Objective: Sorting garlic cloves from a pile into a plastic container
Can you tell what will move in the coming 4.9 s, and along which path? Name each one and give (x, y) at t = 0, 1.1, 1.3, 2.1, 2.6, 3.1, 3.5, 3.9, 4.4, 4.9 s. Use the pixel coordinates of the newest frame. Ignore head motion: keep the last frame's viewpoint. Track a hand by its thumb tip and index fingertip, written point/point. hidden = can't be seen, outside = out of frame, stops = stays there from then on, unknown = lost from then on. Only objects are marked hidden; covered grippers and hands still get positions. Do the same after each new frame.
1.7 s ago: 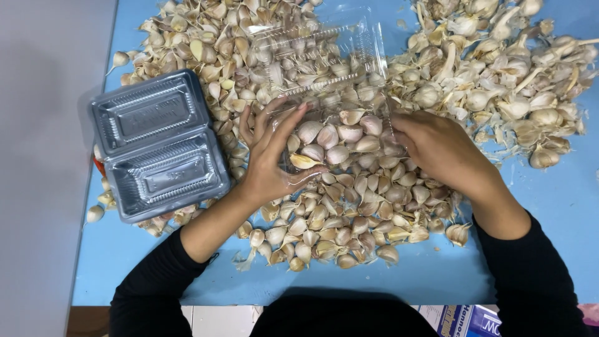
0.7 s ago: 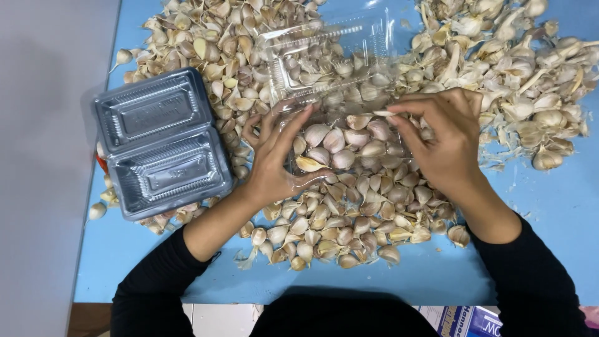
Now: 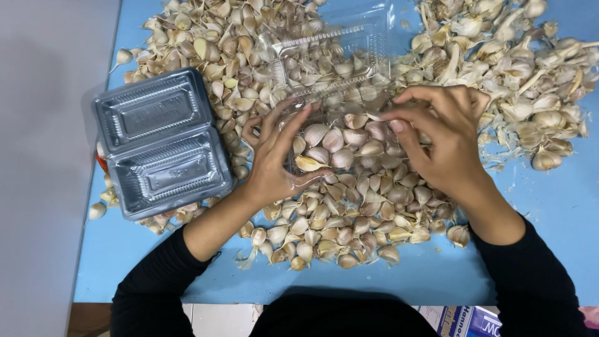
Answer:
clear plastic clamshell container: (335, 99) (324, 96) (329, 95) (337, 99) (339, 100) (341, 102) (327, 93) stops
garlic clove with long tip: hidden hidden (428, 85) (336, 127) (338, 126) (364, 122) (356, 111) stops
left hand: (330, 173)/(305, 110) (326, 165)/(297, 104) (328, 175)/(297, 107) (331, 176)/(305, 109) (332, 180)/(307, 111) (332, 179)/(306, 112) (326, 170)/(293, 105) stops
right hand: (392, 124)/(388, 114) (402, 122)/(399, 106) (426, 90)/(428, 78) (342, 134)/(341, 116) (351, 135)/(349, 119) (407, 100)/(404, 89) (405, 140)/(403, 127) (389, 155)/(391, 139) (425, 100)/(421, 69) (374, 159)/(387, 148)

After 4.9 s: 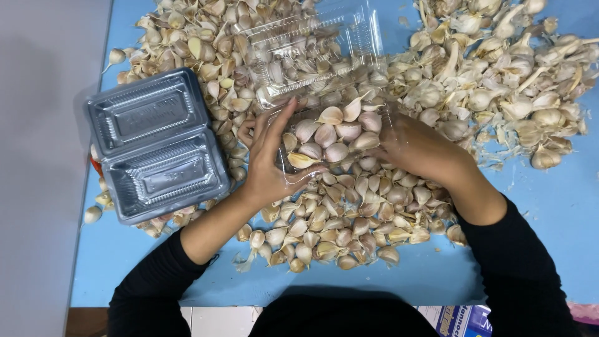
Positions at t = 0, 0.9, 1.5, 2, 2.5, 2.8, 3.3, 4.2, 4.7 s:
clear plastic clamshell container: (323, 95) (324, 94) (323, 94) (322, 94) (322, 92) (323, 96) (315, 91) stops
brownish garlic clove: hidden hidden hidden (393, 118) (353, 148) (349, 148) stops
right hand: (374, 159)/(387, 147) (426, 111)/(412, 107) (408, 130)/(404, 109) (389, 128)/(385, 105) (367, 155)/(360, 136) (363, 159)/(358, 143) (424, 103)/(417, 94) (380, 139)/(382, 127) (381, 144)/(383, 129)

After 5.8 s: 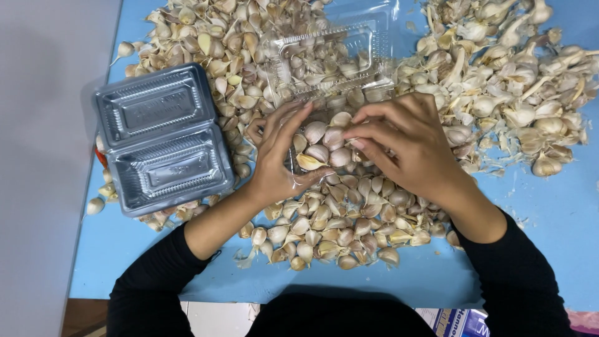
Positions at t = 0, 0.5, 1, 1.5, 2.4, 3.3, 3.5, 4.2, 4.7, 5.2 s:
clear plastic clamshell container: (337, 101) (334, 95) (312, 79) (297, 75) (311, 78) (353, 112) (353, 112) (352, 103) (351, 99) (357, 100)
garlic clove with long tip: hidden (361, 114) (345, 92) (334, 83) (348, 93) hidden hidden (373, 124) (372, 120) (377, 122)
brownish garlic clove: hidden (361, 150) (352, 130) (345, 119) (353, 131) hidden hidden (368, 162) (366, 158) (366, 157)
plump white garlic clove: hidden hidden hidden (358, 150) (377, 153) (316, 149) (312, 144) (306, 135) (306, 128) (312, 121)
left hand: (332, 171)/(306, 107) (331, 171)/(301, 107) (326, 155)/(284, 96) (320, 144)/(272, 88) (324, 151)/(284, 93) (339, 184)/(323, 113) (340, 184)/(322, 114) (333, 175)/(310, 110) (334, 174)/(310, 105) (335, 163)/(269, 90)
right hand: (357, 145)/(350, 130) (380, 127)/(373, 110) (382, 135)/(374, 124) (362, 162)/(352, 134) (386, 165)/(380, 144) (347, 162)/(333, 155) (347, 158)/(326, 139) (437, 84)/(445, 63) (453, 61)/(371, 99) (447, 59)/(381, 101)

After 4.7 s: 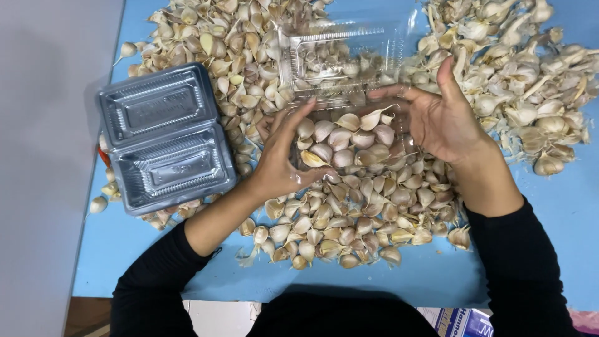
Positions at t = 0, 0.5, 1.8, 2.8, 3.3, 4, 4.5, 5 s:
clear plastic clamshell container: (350, 99) (356, 100) (358, 118) (413, 37) (433, 50) (523, 100) (553, 178) (540, 200)
garlic clove with long tip: (371, 120) (376, 122) (383, 102) (433, 34) (431, 61) hidden hidden hidden
plump white garlic clove: (305, 128) (311, 121) (317, 107) hidden hidden hidden hidden hidden
left hand: (334, 174)/(309, 105) (334, 163)/(269, 91) (340, 165)/(314, 90) (360, 52)/(359, 1) (359, 26)/outside (492, 48)/(484, 47) (548, 127)/(548, 116) (573, 169)/(581, 164)
right hand: (451, 61)/(370, 99) (445, 59)/(380, 101) (401, 107)/(384, 81) (448, 67)/(452, 40) (489, 36)/(455, 47) (521, 145)/(505, 127) (518, 217)/(508, 180) (555, 222)/(535, 208)

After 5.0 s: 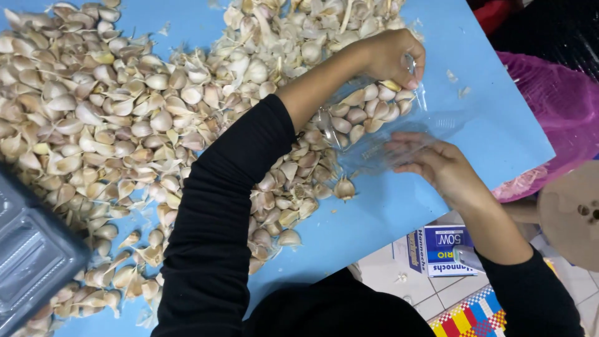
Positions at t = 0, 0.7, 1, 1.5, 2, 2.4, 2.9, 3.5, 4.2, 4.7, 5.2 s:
clear plastic clamshell container: (391, 133) (407, 151) (407, 151) (407, 151) (407, 151) (407, 151) (407, 151) (407, 151) (407, 151) (404, 151) (358, 84)
pile of garlic bulbs and husks: (318, 42) (318, 42) (318, 42) (317, 22) (312, 21) (317, 28) outside outside stops
left hand: (415, 88)/(418, 80) (345, 75)/(392, 64) (336, 136)/(345, 119) (295, 141)/(303, 117) (323, 86)/(356, 65) (367, 85)/(395, 60) (298, 61)/(315, 34) (300, 67)/(296, 39) (313, 81)/(311, 48) (356, 131)/(344, 133) (301, 54)/(305, 57)
right hand: (411, 148)/(395, 140) (460, 74)/(441, 67) (371, 88)/(353, 80) (302, 75)/(261, 60) (357, 73)/(341, 23) (394, 82)/(387, 37) (317, 40)/outside (297, 68)/(276, 18) (331, 45)/(310, 33) (382, 110)/(378, 97) (351, 34)/(350, 29)

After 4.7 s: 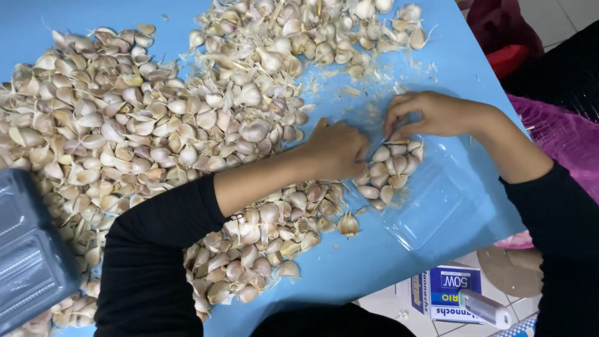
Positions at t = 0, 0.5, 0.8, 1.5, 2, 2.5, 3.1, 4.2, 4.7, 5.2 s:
clear plastic clamshell container: (410, 188) (369, 118) (366, 106) (372, 91) stops
left hand: (363, 164)/(351, 164) (316, 86)/(320, 89) (310, 84)/(316, 75) (261, 114)/(264, 61) (90, 190)/(73, 160) (96, 260)/(19, 233) (78, 296)/(49, 284) (64, 306)/(52, 295) (65, 287)/(53, 284) (44, 297)/(52, 300)
right hand: (391, 146)/(388, 133) (366, 69)/(365, 65) (359, 57)/(360, 50) (280, 93)/(266, 58) (122, 174)/(84, 150) (55, 232)/(23, 229) (62, 264)/(53, 261) (54, 279)/(39, 277) (33, 290)/(35, 282) (38, 281)/(34, 277)

